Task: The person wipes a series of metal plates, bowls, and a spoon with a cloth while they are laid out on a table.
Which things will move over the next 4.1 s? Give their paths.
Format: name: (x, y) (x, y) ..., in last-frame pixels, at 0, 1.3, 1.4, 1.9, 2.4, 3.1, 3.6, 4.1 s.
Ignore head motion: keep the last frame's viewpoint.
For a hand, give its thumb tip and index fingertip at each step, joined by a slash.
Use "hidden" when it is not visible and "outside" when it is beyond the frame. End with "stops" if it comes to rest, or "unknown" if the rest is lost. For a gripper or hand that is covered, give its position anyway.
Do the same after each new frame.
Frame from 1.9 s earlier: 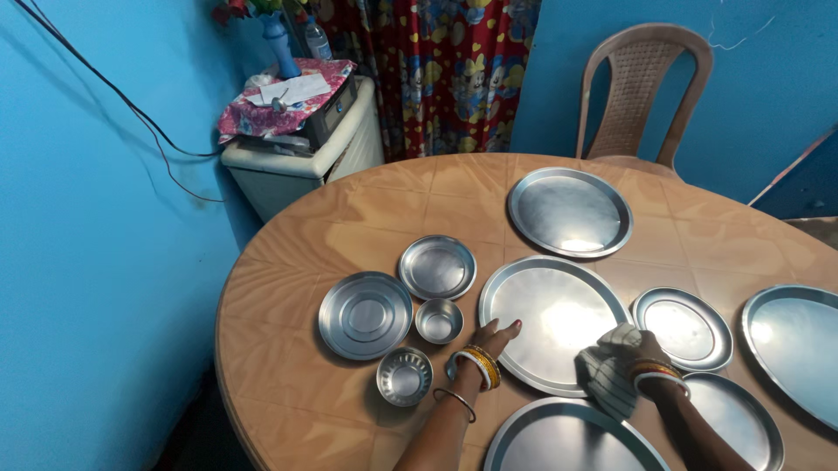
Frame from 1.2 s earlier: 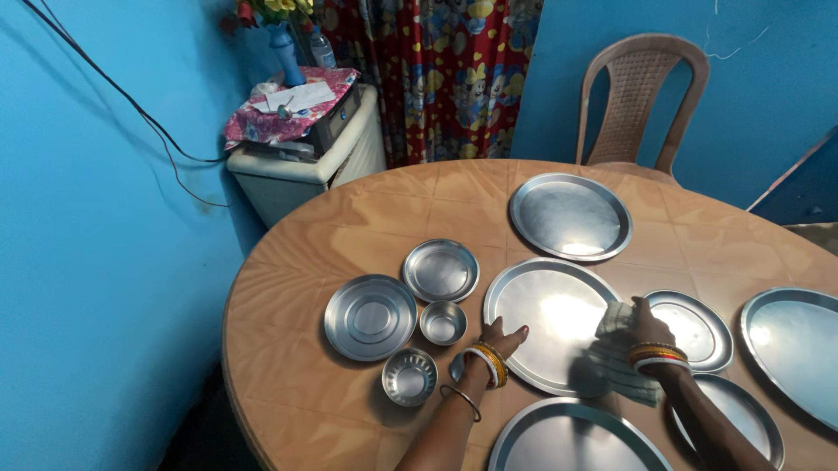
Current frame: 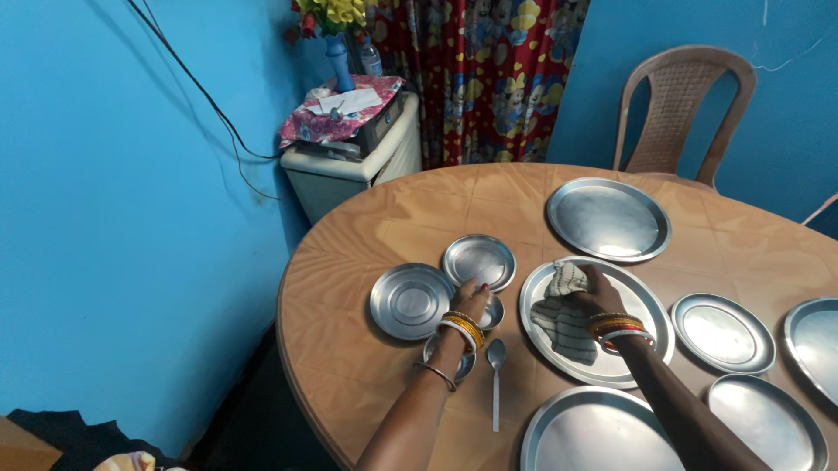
striped cloth: (564, 314) (601, 342) (602, 342) (602, 343) (581, 354) (562, 337) (519, 319) (491, 313)
left hand: (487, 287)/(475, 279) (537, 310)/(529, 306) (532, 313)/(525, 308) (539, 321)/(533, 319) (564, 322)/(534, 314) (547, 310)/(519, 289) (486, 312)/(466, 288) (453, 314)/(432, 292)
right hand: (573, 295)/(579, 269) (608, 323)/(615, 290) (612, 324)/(619, 290) (614, 324)/(620, 295) (586, 338)/(590, 302) (564, 327)/(569, 290) (526, 305)/(528, 273) (496, 300)/(498, 266)

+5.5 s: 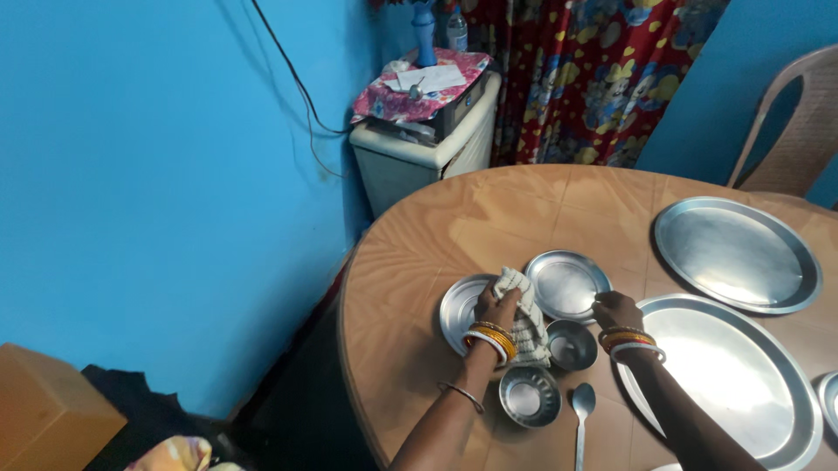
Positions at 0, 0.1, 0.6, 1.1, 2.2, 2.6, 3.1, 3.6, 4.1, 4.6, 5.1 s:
striped cloth: (524, 317) (532, 312) (545, 302) (554, 289) (550, 289) (514, 289) (501, 307) (525, 320) (564, 340) (625, 363) (702, 399)
small steel plate: (567, 284) (566, 286) (571, 291) (572, 289) (606, 266) stops
left hand: (518, 288)/(506, 278) (527, 286)/(516, 275) (537, 276)/(530, 268) (547, 263)/(540, 258) (542, 265)/(528, 259) (505, 264)/(490, 257) (485, 280)/(461, 280) (512, 292)/(489, 284) (555, 309)/(543, 302) (620, 327)/(612, 317) (703, 370)/(686, 347)
right hand: (595, 303)/(598, 297) (606, 301)/(607, 295) (617, 285)/(628, 280) (611, 280)/(615, 283) (649, 271)/(656, 274) (559, 281)/(559, 277) (568, 302)/(564, 293) (599, 333)/(602, 322) (656, 352)/(654, 343) (742, 394)/(739, 386) (835, 455)/(832, 443)

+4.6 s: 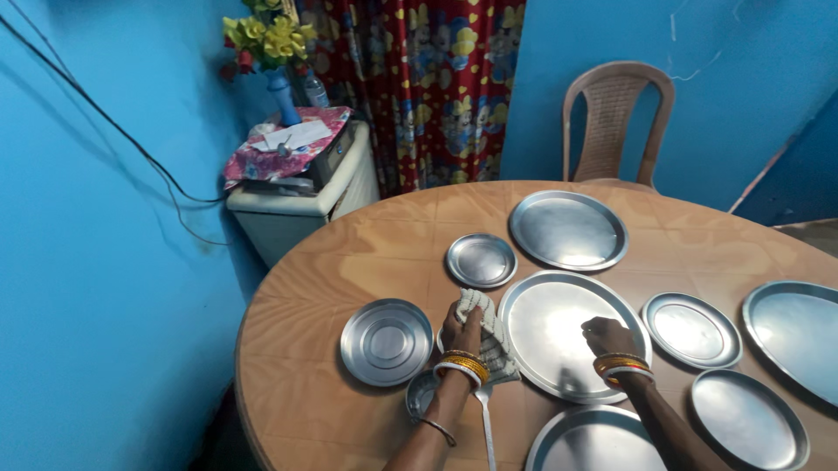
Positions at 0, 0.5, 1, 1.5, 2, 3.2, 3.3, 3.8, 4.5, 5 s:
striped cloth: (490, 335) (552, 345) (646, 386) (665, 417) (660, 419) (642, 419) (632, 413) (586, 394) (490, 331) (445, 326)
steel plate with upright rim: (749, 419) (749, 419) (749, 419) (749, 419) (744, 419) (762, 460) stops
left hand: (478, 306)/(473, 301) (545, 321)/(533, 308) (638, 358)/(628, 343) (655, 384)/(643, 368) (649, 388)/(635, 373) (629, 389)/(616, 374) (616, 379)/(604, 366) (567, 350)/(572, 351) (496, 311)/(481, 296) (430, 305)/(423, 295)
right hand: (585, 333)/(584, 328) (649, 357)/(648, 349) (678, 374)/(670, 373) (752, 454)/(744, 438) outside (688, 414)/(688, 405) (671, 409)/(657, 383) (593, 404)/(579, 344) (492, 342)/(494, 295) (482, 308)/(481, 304)

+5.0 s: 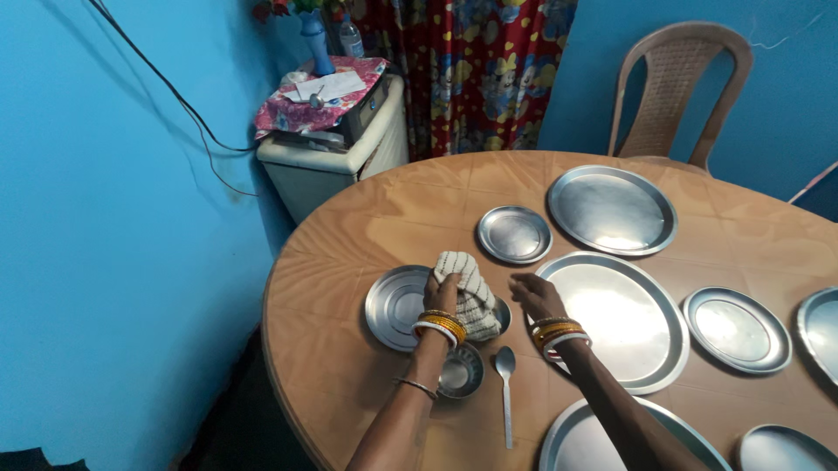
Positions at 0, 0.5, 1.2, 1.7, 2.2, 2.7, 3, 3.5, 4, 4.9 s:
striped cloth: (470, 296) (456, 294) (498, 295) (572, 301) (596, 307) (597, 308) (594, 303) (556, 296) (522, 304) (545, 313)
small plain steel bowl: (499, 315) (487, 315) (526, 299) (623, 293) (652, 302) (650, 305) (655, 303) stops
left hand: (457, 273)/(450, 262) (443, 276)/(433, 267) (489, 276)/(483, 266) (563, 280)/(552, 265) (590, 288)/(575, 276) (588, 286)/(575, 274) (585, 283)/(569, 270) (547, 276)/(537, 262) (508, 284)/(501, 273) (526, 285)/(522, 287)
right hand: (512, 282)/(510, 277) (507, 308)/(511, 303) (548, 296)/(547, 298) (648, 298)/(651, 301) (677, 312)/(674, 320) (674, 316)/(673, 321) (680, 309)/(680, 323) (610, 307)/(614, 305) (534, 346)/(534, 342) (542, 321)/(549, 285)

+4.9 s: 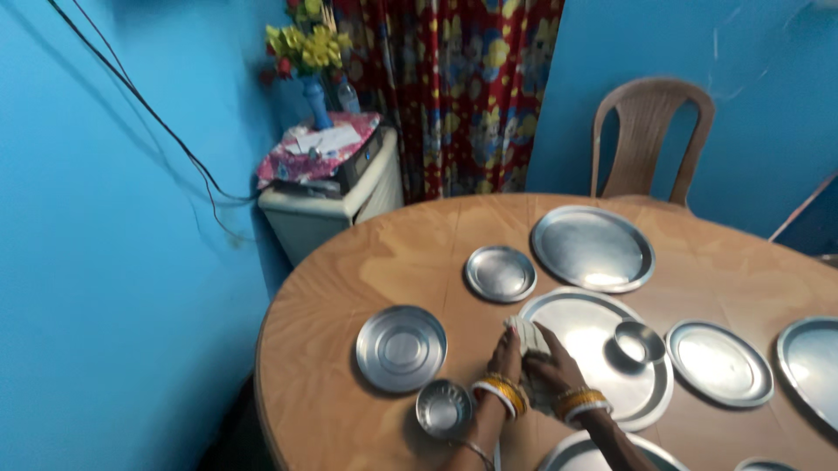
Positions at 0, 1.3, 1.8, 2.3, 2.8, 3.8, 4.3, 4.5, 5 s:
striped cloth: (533, 353) (490, 373) (456, 398) (421, 430) (421, 431) (501, 381) (510, 367) stops
fluted steel bowl: (444, 408) (444, 408) (444, 408) (444, 408) (450, 401) (550, 350) (556, 339) stops
left hand: (513, 326)/(510, 328) (470, 356)/(461, 355) (452, 375)/(414, 369) (409, 402)/(387, 396) (407, 407)/(387, 406) (490, 358)/(463, 352) (499, 346)/(473, 340) stops
right hand: (529, 361)/(535, 326) (493, 382)/(491, 340) (461, 403)/(445, 365) (476, 385)/(477, 376) (470, 391)/(473, 389) (572, 354)/(577, 360) (578, 346)/(584, 354) (576, 342)/(580, 355) (578, 343)/(587, 342)

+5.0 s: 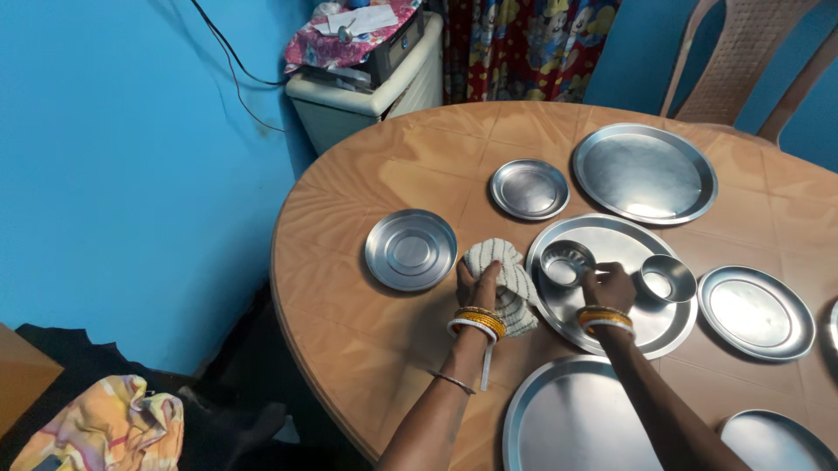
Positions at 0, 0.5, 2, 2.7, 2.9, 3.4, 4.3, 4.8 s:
striped cloth: (505, 284) (465, 298) (543, 312) (532, 304) (530, 304) (531, 299) (542, 312) (510, 321)
steel spoon: (487, 361) (487, 361) (578, 289) stops
left hand: (497, 262)/(471, 253) (456, 278)/(417, 271) (535, 287)/(501, 267) (524, 279)/(494, 261) (522, 278)/(494, 261) (527, 274)/(496, 255) (507, 292)/(492, 287) (482, 335)/(470, 288)
right hand: (588, 269)/(600, 269) (500, 320)/(509, 310) (594, 302)/(583, 292) (580, 301)/(577, 291) (576, 294)/(581, 296) (592, 276)/(600, 266) (535, 307)/(547, 271) (506, 319)/(519, 284)

